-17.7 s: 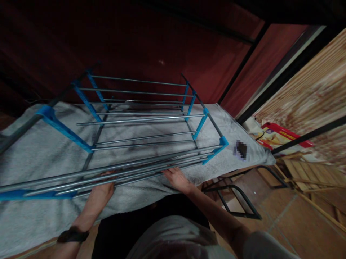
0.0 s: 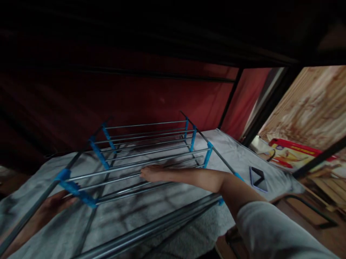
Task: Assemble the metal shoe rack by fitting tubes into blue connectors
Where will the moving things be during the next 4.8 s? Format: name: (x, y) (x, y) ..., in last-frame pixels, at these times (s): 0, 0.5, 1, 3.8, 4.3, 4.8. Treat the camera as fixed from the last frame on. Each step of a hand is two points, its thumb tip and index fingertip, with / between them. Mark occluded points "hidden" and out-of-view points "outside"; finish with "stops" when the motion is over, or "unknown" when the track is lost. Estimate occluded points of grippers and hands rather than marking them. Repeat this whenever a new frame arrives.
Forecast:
metal shoe rack with blue connectors: hidden (155, 167) (155, 167) hidden (160, 172) (155, 174)
silver metal tube: (142, 174) (144, 175) (144, 173) (150, 172) (157, 173) (157, 173)

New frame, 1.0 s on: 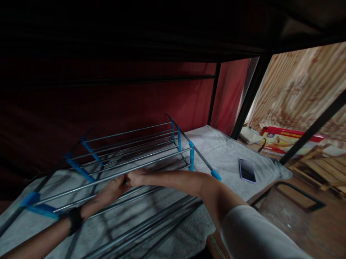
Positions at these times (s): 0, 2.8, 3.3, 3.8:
metal shoe rack with blue connectors: (132, 176) hidden (142, 180) (138, 182)
silver metal tube: (127, 183) (132, 181) (140, 181) (140, 181)
left hand: (132, 188)/(129, 180) (119, 199)/(126, 192) outside unknown

